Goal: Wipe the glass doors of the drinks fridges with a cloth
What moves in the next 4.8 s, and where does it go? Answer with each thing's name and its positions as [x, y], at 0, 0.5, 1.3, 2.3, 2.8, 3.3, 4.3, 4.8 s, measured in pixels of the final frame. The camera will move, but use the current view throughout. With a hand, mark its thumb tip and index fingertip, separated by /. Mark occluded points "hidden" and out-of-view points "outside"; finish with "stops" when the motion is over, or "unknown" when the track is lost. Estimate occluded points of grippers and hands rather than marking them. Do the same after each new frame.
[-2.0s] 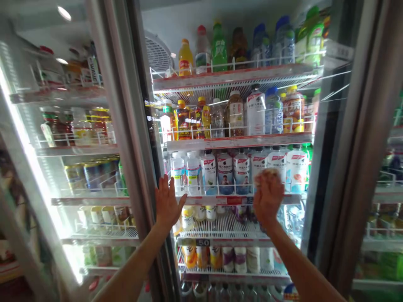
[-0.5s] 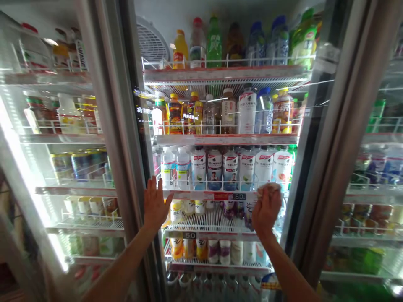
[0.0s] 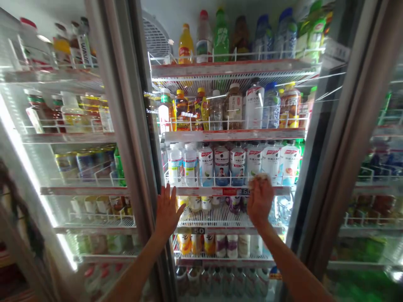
crumpled white cleaning cloth: [259, 181] [257, 183] [211, 200] [185, 188] [196, 182] [206, 180] [239, 156] [220, 139]
left hand: [184, 203]/[175, 188] [180, 212]/[174, 196] [180, 212]/[174, 197] [170, 217]/[170, 199] [173, 214]/[172, 196] [190, 195]/[186, 178] [230, 165]/[242, 153] [218, 146]/[221, 129]
right hand: [252, 195]/[253, 182] [248, 194]/[249, 181] [212, 206]/[203, 201] [189, 197]/[181, 193] [202, 185]/[190, 182] [212, 190]/[204, 186] [273, 142]/[278, 126] [272, 142]/[277, 126]

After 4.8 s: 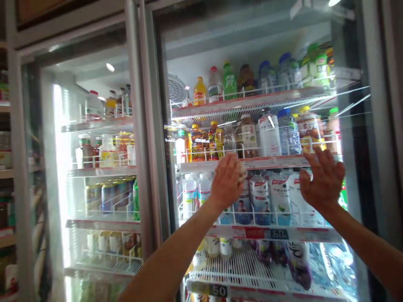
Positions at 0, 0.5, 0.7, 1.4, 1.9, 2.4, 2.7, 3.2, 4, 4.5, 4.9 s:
crumpled white cleaning cloth: [238, 169] [255, 164] [198, 121] [234, 132] [222, 156] [224, 192] [194, 176] [192, 177] [248, 222] [261, 204] [236, 133]
left hand: [237, 177]/[239, 160] [247, 167]/[254, 152] [209, 134]/[209, 120] [239, 142]/[239, 127] [222, 166]/[222, 150] [221, 206]/[227, 192] [203, 192]/[207, 179] [201, 190]/[201, 176] [240, 231]/[251, 224] [253, 207]/[264, 198] [243, 147]/[245, 132]
right hand: [300, 170]/[303, 153] [298, 167]/[302, 148] [283, 149]/[286, 131] [277, 146]/[280, 129] [279, 145]/[281, 130] [279, 146]/[282, 131] [279, 148]/[282, 132] [282, 153]/[281, 138] [284, 158]/[282, 141] [287, 163]/[285, 146] [287, 162]/[284, 146]

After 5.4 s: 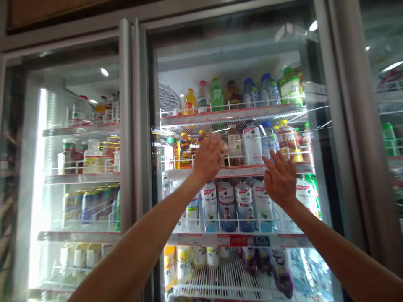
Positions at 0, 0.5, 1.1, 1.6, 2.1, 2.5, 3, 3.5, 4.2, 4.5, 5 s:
crumpled white cleaning cloth: [219, 145] [198, 180] [208, 236] [198, 226] [207, 179] [194, 171] [283, 135] [317, 167] [226, 222] [331, 237] [325, 253]
left hand: [222, 158]/[224, 144] [197, 190]/[200, 176] [202, 242]/[212, 231] [198, 238]/[205, 226] [212, 189]/[208, 171] [182, 197]/[171, 178] [182, 196]/[172, 179] unknown
right hand: [265, 171]/[262, 156] [266, 171]/[263, 157] [266, 173]/[263, 158] [268, 174]/[265, 160] [250, 179]/[243, 164] [184, 189]/[178, 176] [267, 145]/[275, 131] [299, 171]/[315, 155] [229, 232]/[224, 217] [301, 237]/[311, 223] [297, 253]/[304, 238]

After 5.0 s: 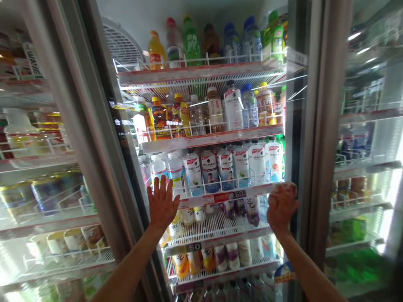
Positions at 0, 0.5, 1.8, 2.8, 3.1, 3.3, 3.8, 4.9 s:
crumpled white cleaning cloth: [284, 192] [263, 200] [260, 197] [279, 182] [290, 184] [295, 168] [293, 154] [195, 185]
left hand: [178, 193]/[172, 181] [178, 194]/[172, 181] [169, 258]/[176, 239] [198, 242]/[202, 222] [203, 227]/[206, 209] [195, 219]/[196, 200] [179, 215]/[177, 196] [151, 231]/[150, 208]
right hand: [264, 197]/[271, 185] [250, 207]/[251, 195] [249, 213]/[250, 202] [268, 197]/[270, 184] [279, 193]/[280, 181] [284, 184]/[289, 170] [277, 170]/[279, 156] [200, 196]/[187, 187]

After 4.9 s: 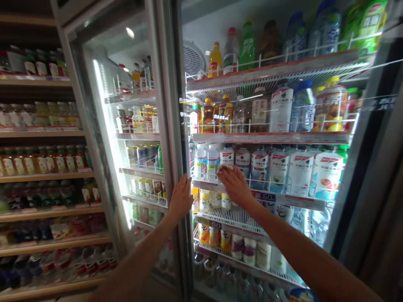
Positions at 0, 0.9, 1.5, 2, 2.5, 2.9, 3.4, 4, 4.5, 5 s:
crumpled white cleaning cloth: [225, 172] [200, 118] [354, 97] [306, 74] [220, 100] [221, 93] [231, 104] [227, 127] [251, 122] [248, 134]
left hand: [189, 194]/[191, 178] [184, 166]/[185, 151] [197, 137]/[192, 122] [199, 121]/[192, 108] [198, 118]/[191, 105] unknown
right hand: [227, 182]/[218, 172] [198, 135]/[191, 126] [330, 96]/[345, 81] [286, 91]/[289, 75] [221, 111]/[214, 102] [221, 106]/[214, 96] [232, 118]/[226, 107] [231, 137]/[223, 127] [255, 133]/[250, 121] [250, 144]/[245, 132]

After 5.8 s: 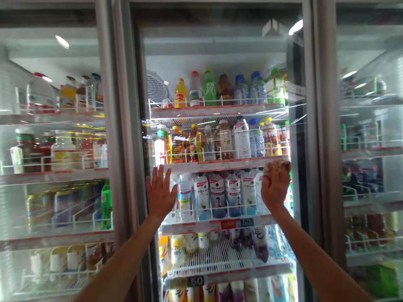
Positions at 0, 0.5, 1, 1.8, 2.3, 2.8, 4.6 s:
crumpled white cleaning cloth: [278, 169] [301, 180] [287, 195] [240, 220] [243, 228] [245, 222] [254, 228]
left hand: [176, 184]/[170, 168] [173, 187]/[168, 172] [173, 190]/[167, 175] [174, 208]/[169, 194] [170, 221]/[167, 208] [171, 221]/[168, 208] [176, 248]/[169, 233]
right hand: [261, 178]/[264, 163] [281, 187]/[286, 174] [269, 205]/[271, 192] [237, 234]/[231, 220] [239, 240]/[235, 226] [242, 236]/[237, 221] [253, 237]/[246, 223]

